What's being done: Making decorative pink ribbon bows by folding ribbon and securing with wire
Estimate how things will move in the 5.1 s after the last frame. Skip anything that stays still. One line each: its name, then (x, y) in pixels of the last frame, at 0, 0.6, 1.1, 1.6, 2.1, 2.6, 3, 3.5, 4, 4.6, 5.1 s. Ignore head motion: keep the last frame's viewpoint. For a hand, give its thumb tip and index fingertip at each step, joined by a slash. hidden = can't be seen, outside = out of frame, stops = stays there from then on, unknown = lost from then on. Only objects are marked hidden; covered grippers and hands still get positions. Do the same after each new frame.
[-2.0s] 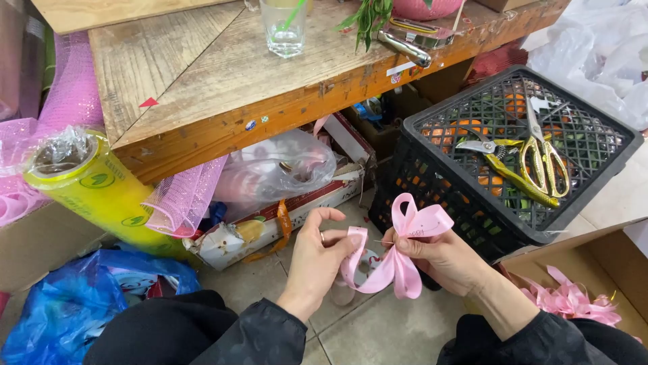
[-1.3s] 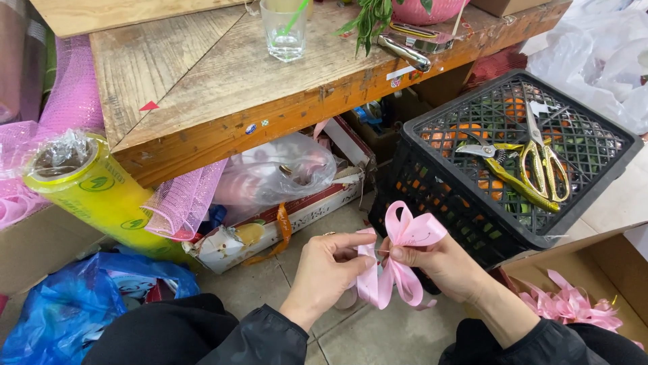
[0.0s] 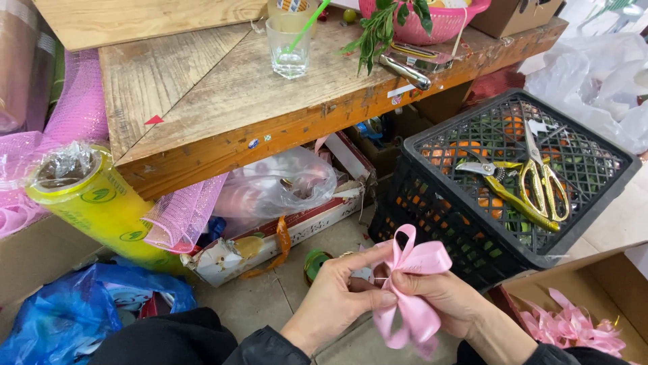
pink ribbon bow: (407, 284) (421, 285) (413, 270) (400, 272) (399, 279) (404, 278) (469, 224) (412, 321) outside outside (396, 282)
left hand: (390, 301)/(398, 248) (374, 268)/(377, 266) (377, 286)/(386, 254) (380, 290)/(386, 254) (384, 294)/(389, 255) (385, 297)/(388, 242) (330, 275)/(351, 211) (368, 267)/(356, 321) (410, 300)/(416, 316) (419, 323)/(410, 308) (357, 253)/(357, 243)
right hand: (393, 279)/(384, 273) (409, 294)/(395, 258) (401, 272)/(411, 295) (392, 272)/(396, 273) (386, 278)/(383, 275) (389, 274)/(387, 270) (485, 230)/(480, 224) (404, 353)/(406, 362) outside outside (390, 284)/(387, 282)

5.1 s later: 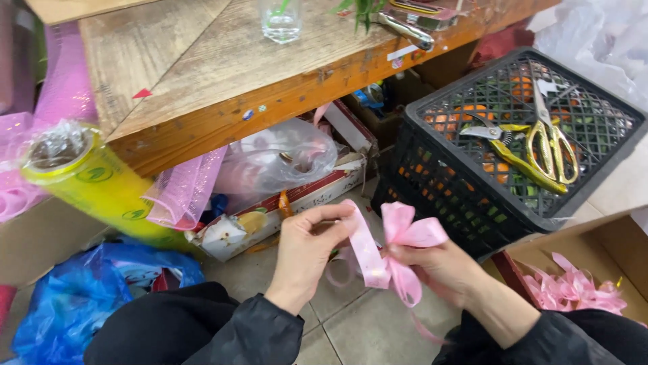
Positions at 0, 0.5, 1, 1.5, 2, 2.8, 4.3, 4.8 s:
pink ribbon bow: (395, 248) (407, 239) (401, 243) (407, 242) (405, 251) (392, 243) (274, 242) (281, 222)
left hand: (354, 221)/(354, 211) (375, 252)/(378, 219) (374, 252)/(381, 223) (380, 251)/(380, 217) (382, 260)/(392, 222) (393, 244)/(378, 239) (268, 245)/(266, 244) (276, 217)/(271, 214)
right hand: (389, 251)/(387, 249) (409, 237)/(398, 233) (394, 242)/(394, 241) (398, 239)/(391, 239) (387, 248)/(382, 237) (375, 237)/(382, 239) (353, 237)/(350, 239) (324, 240)/(318, 237)

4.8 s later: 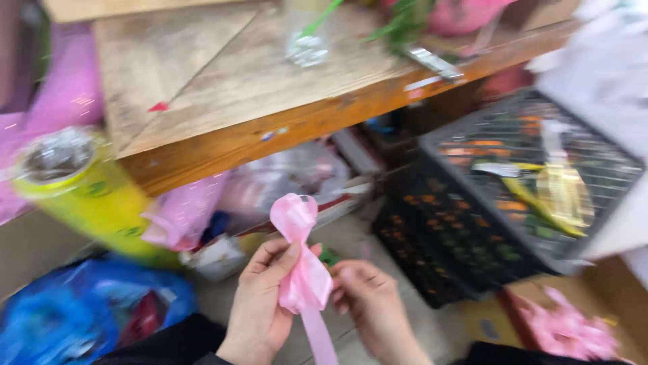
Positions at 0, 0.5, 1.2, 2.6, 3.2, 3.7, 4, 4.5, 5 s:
pink ribbon bow: (301, 255) (310, 246) (266, 238) (334, 252) (384, 296) (367, 276) (365, 269) (366, 265) (384, 276)
gold wire twist tie: hidden hidden hidden (383, 316) (361, 277) (345, 249) (381, 263) (389, 266) (411, 277)
yellow-handled pruning shears: (521, 188) (521, 188) (519, 124) (556, 193) stops
left hand: (296, 250)/(290, 247) (307, 238)/(307, 231) (264, 235)/(255, 233) (335, 251)/(327, 249) (382, 294)/(382, 290) (367, 270)/(360, 263) (363, 263)/(356, 254) (361, 256)/(354, 253) (368, 267)/(370, 262)
right hand: (341, 275)/(334, 270) (524, 200)/(521, 187) (507, 134)/(515, 100) (391, 292)/(380, 257) (379, 304)/(380, 311) (381, 270)/(373, 273) (394, 274)/(377, 258) (399, 283)/(392, 261) (390, 280)/(381, 272)

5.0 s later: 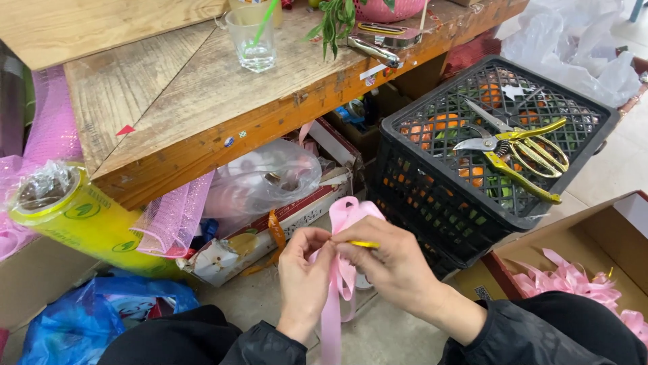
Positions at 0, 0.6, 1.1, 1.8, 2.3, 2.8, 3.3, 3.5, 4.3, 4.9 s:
pink ribbon bow: (342, 248) (341, 243) (346, 245) (354, 252) (347, 231) (356, 237) (368, 252) (363, 243) stops
gold wire twist tie: (359, 243) (348, 235) (368, 242) (353, 243) (381, 221) (373, 236) (380, 244) (371, 235) (373, 251) (368, 251)
left hand: (333, 244)/(333, 238) (336, 233)/(336, 224) (339, 237)/(339, 228) (349, 241)/(348, 232) (355, 250)/(372, 248) (350, 237)/(348, 228) (369, 256)/(365, 242) (359, 244)/(359, 237) (364, 249)/(363, 243) (358, 251)/(361, 244)
right hand: (340, 249)/(333, 243) (365, 234)/(354, 237) (359, 251)/(352, 236) (365, 249)/(364, 253) (374, 225)/(376, 232) (413, 208)/(413, 190) (393, 214)/(387, 193) (383, 251)/(377, 223) (373, 242)/(379, 254) (375, 242)/(372, 248)

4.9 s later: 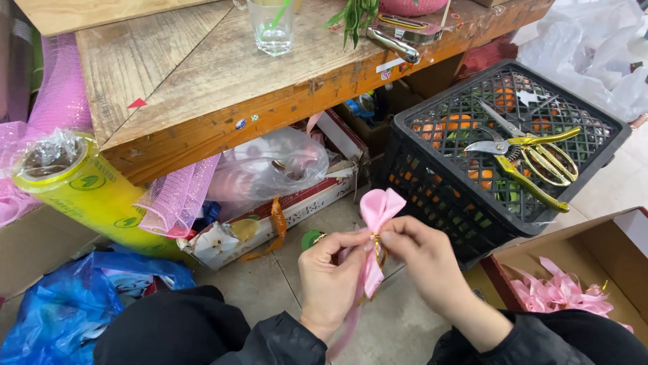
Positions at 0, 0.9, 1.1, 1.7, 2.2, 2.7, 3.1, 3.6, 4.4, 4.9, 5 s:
pink ribbon bow: (375, 239) (371, 241) (368, 237) (362, 239) (371, 243) (366, 241) (371, 244) (370, 251) (317, 225) (295, 211) (305, 216)
gold wire twist tie: (377, 245) (373, 254) (369, 249) (383, 241) (370, 239) (377, 242) (381, 260) (373, 244) (331, 224) (308, 208) (322, 214)
left hand: (367, 244)/(371, 237) (366, 242)/(368, 235) (364, 245)/(367, 240) (361, 238)/(358, 232) (366, 246)/(368, 241) (361, 243)/(361, 237) (372, 252)/(372, 247) (367, 248)/(362, 236) (305, 226)/(302, 219) (294, 215)/(284, 206) (306, 219)/(297, 207)
right hand: (384, 237)/(380, 242) (383, 249)/(374, 243) (368, 260)/(374, 258) (409, 229)/(403, 260) (380, 245)/(377, 240) (386, 246)/(386, 228) (375, 245)/(373, 250) (375, 250)/(373, 239) (296, 61)/(297, 72) (322, 210)/(320, 181) (321, 249)/(324, 202)

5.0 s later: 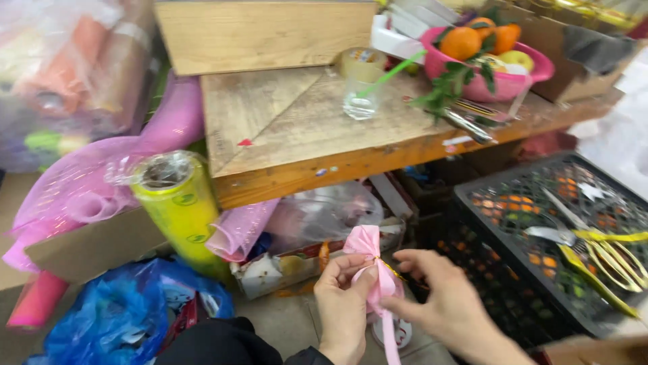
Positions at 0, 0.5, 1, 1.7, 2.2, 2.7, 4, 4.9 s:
pink ribbon bow: (373, 269) (411, 287) (428, 299) (421, 297) (425, 306) (438, 316) (434, 326) (422, 318)
gold wire twist tie: (390, 270) (424, 292) (431, 288) (434, 291) (425, 301) (434, 308) (441, 293) (423, 325)
left hand: (373, 271)/(366, 258) (400, 277)/(394, 273) (413, 289)/(411, 280) (413, 292)/(402, 279) (419, 303)/(419, 299) (431, 306)/(423, 301) (430, 337)/(442, 331) (430, 320)/(416, 306)
right hand: (385, 304)/(393, 259) (405, 346)/(414, 278) (454, 291)/(439, 265) (438, 311)/(438, 311) (450, 298)/(429, 300) (442, 314)/(443, 315) (459, 304)/(468, 311) (443, 321)/(435, 316)

